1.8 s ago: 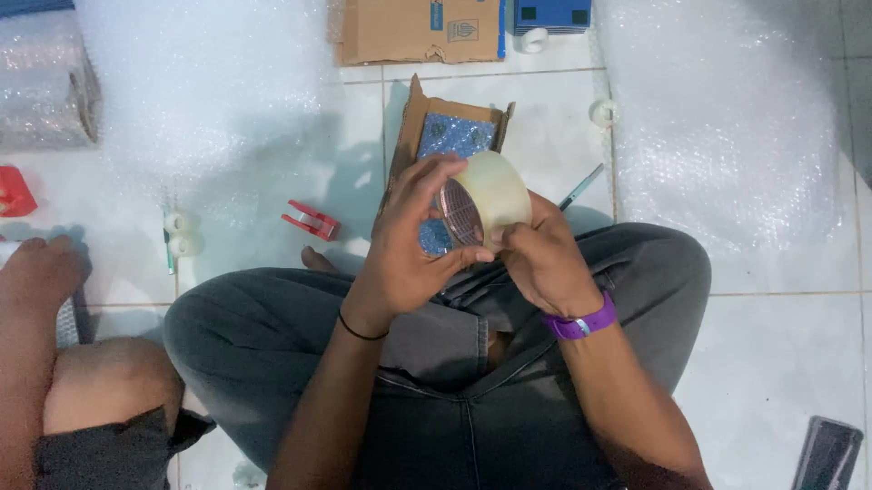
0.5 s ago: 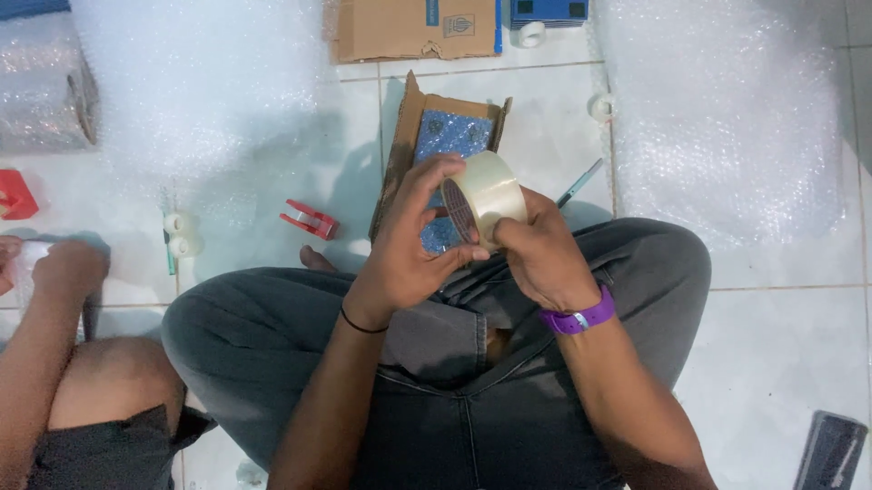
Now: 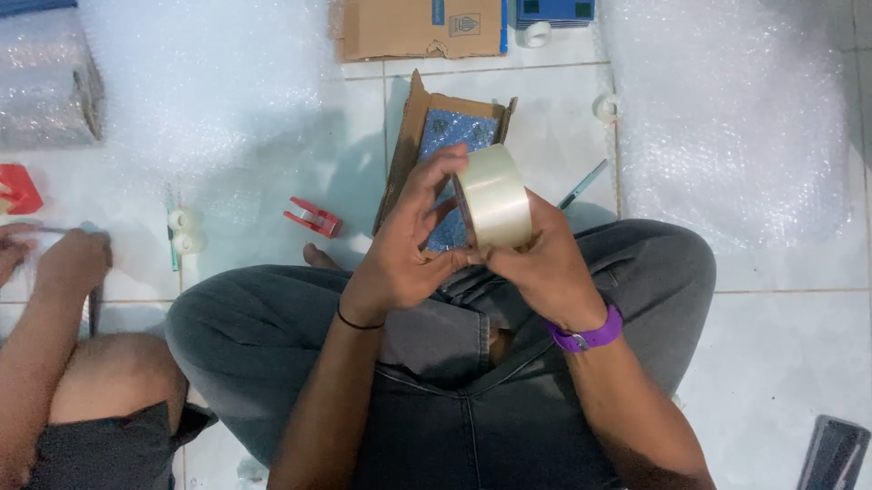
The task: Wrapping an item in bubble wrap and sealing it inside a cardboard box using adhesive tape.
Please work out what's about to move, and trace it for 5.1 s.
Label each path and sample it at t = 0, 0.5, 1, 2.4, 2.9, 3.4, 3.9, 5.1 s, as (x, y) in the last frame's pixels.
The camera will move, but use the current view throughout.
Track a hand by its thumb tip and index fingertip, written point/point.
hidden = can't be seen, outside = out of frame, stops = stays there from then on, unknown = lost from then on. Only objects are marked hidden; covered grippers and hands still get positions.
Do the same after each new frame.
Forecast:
left hand: (491, 257)/(468, 157) (487, 256)/(466, 154) (483, 250)/(465, 151) (495, 264)/(482, 177) (495, 265)/(483, 181) (483, 258)/(469, 156) (489, 253)/(475, 154) (482, 236)/(465, 154)
right hand: (480, 251)/(472, 212) (479, 253)/(474, 205) (485, 243)/(470, 209) (502, 249)/(482, 220) (498, 255)/(481, 225) (497, 257)/(469, 214) (488, 241)/(472, 209) (499, 246)/(467, 204)

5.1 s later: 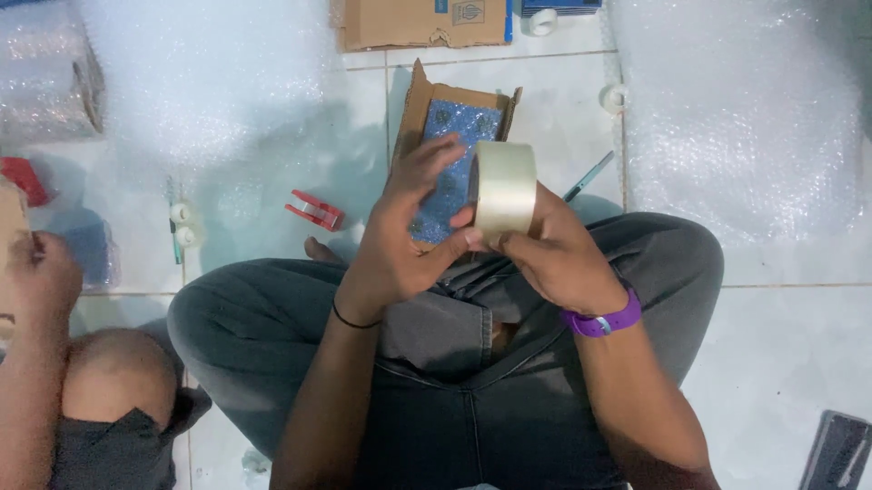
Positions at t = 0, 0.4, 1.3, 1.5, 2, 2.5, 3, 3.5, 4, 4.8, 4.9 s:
large roll of clear packing tape: (503, 191) (509, 181) (505, 184) (511, 179) (504, 185) (494, 176) (475, 183) (462, 195) (476, 194) (502, 178) (504, 177)
left hand: (483, 228)/(465, 144) (470, 215)/(477, 200) (460, 200)/(460, 203) (462, 205)/(460, 206) (474, 203)/(478, 184) (451, 195)/(463, 190) (435, 179)/(442, 179) (417, 183)/(410, 146) (451, 224)/(447, 193) (480, 256)/(482, 250) (481, 255)/(482, 254)
right hand: (500, 239)/(467, 196) (492, 219)/(484, 166) (490, 229)/(501, 159) (493, 228)/(499, 148) (497, 228)/(471, 168) (508, 188)/(502, 155) (474, 204)/(479, 177) (459, 232)/(469, 165) (488, 185)/(486, 177) (520, 165)/(513, 166) (519, 165)/(514, 165)

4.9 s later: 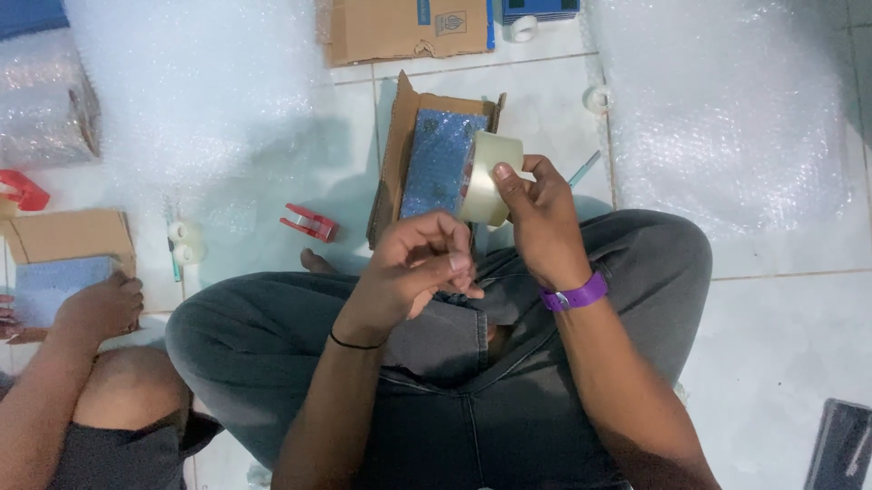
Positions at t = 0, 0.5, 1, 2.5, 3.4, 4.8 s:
large roll of clear packing tape: (490, 178) (504, 168) (478, 214) (516, 258) stops
left hand: (468, 254)/(469, 253) (477, 268)/(461, 239) (441, 236)/(447, 227) (537, 277)/(516, 216) (541, 256)/(512, 203) (534, 239)/(555, 215)
right hand: (503, 166)/(500, 166) (530, 161)/(517, 150) (492, 215)/(492, 165) (549, 218)/(534, 226) (579, 205)/(554, 222) (551, 189)/(544, 186)

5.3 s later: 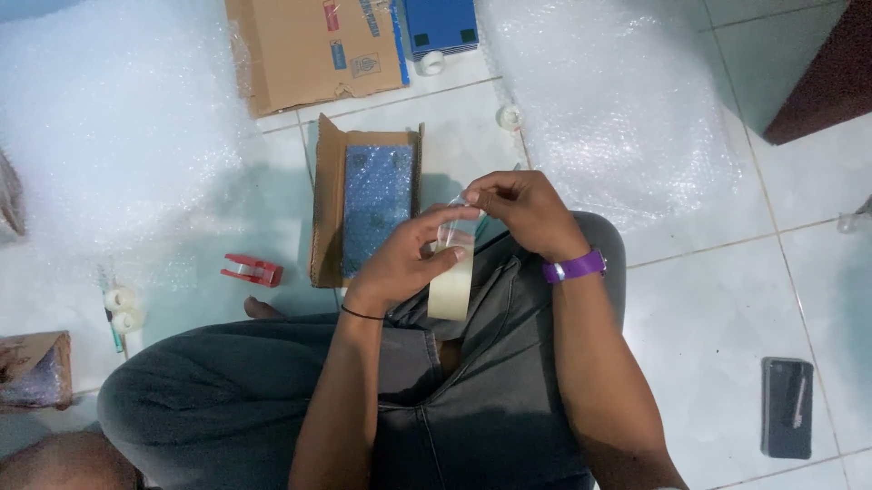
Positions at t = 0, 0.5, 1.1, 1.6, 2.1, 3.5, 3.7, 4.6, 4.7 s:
large roll of clear packing tape: (451, 279) (445, 281) (440, 281) (444, 283) (448, 285) (456, 294) (457, 294) (480, 257) (488, 262)
teal utility knife: (486, 218) (486, 218) (489, 144) (369, 233) (360, 254) (444, 246) (442, 245) (510, 224) (522, 211)
left hand: (468, 249)/(480, 210) (461, 253)/(468, 211) (455, 259)/(456, 204) (457, 256)/(457, 205) (463, 259)/(461, 202) (473, 274)/(453, 190) (475, 277)/(456, 191) (494, 180)/(495, 146) (506, 175)/(507, 160)
right hand: (473, 195)/(467, 195) (503, 196)/(522, 200) (498, 158)/(515, 162) (519, 208)/(506, 201) (478, 228)/(475, 226) (481, 255)/(488, 257) (478, 254)/(485, 256) (537, 242)/(530, 247) (541, 247)/(532, 251)

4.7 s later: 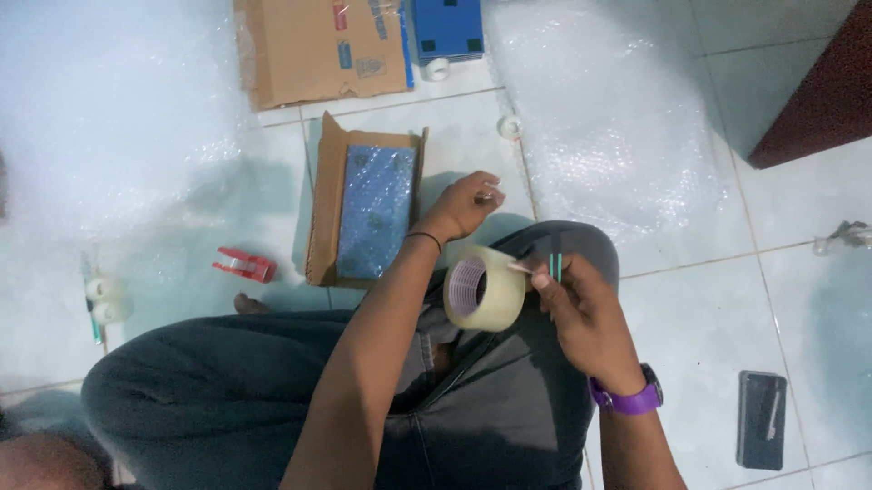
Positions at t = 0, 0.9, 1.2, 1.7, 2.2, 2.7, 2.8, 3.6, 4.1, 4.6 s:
large roll of clear packing tape: (485, 289) (497, 295) (492, 307) (495, 308) (491, 307) stops
teal utility knife: (555, 263) (569, 281) (564, 294) (571, 285) (566, 285) (562, 281) stops
left hand: (499, 198)/(500, 183) (505, 209)/(502, 222) (473, 221)/(475, 206) outside outside (11, 391)/(12, 389) (7, 405)/(11, 400) outside unknown
right hand: (540, 278)/(529, 281) (549, 275)/(538, 277) (547, 287)/(538, 286) (556, 283)/(552, 285) (551, 283)/(547, 287) (546, 279)/(541, 281) (549, 280)/(544, 280) (550, 276)/(540, 276) (548, 279)/(542, 280) (543, 286)/(534, 287)

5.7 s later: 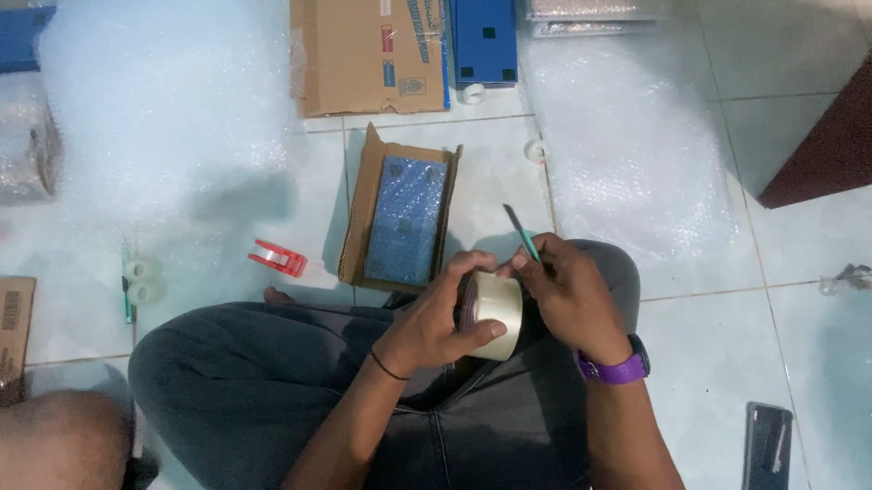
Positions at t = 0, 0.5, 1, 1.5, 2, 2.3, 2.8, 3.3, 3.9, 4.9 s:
large roll of clear packing tape: (490, 316) (492, 308) (500, 306) (479, 331) (498, 324) stops
teal utility knife: (526, 241) (524, 209) (570, 177) (547, 174) (577, 159) (577, 143) (563, 150) (560, 281) (524, 285) (559, 180)
left hand: (503, 328)/(493, 252) (498, 304)/(476, 247) (520, 321)/(492, 267) (494, 312)/(487, 283) (516, 297)/(528, 281) (515, 297)/(530, 285) (515, 297)/(530, 261) (507, 306)/(531, 261) (506, 291)/(531, 243) (500, 301)/(502, 239)
right hand: (518, 249)/(514, 266) (518, 223)/(513, 235) (558, 192)/(550, 201) (534, 193)/(530, 203) (567, 167)/(565, 178) (562, 155)/(560, 166) (551, 155)/(551, 157) (594, 292)/(573, 280) (551, 289)/(537, 292) (570, 215)/(564, 181)

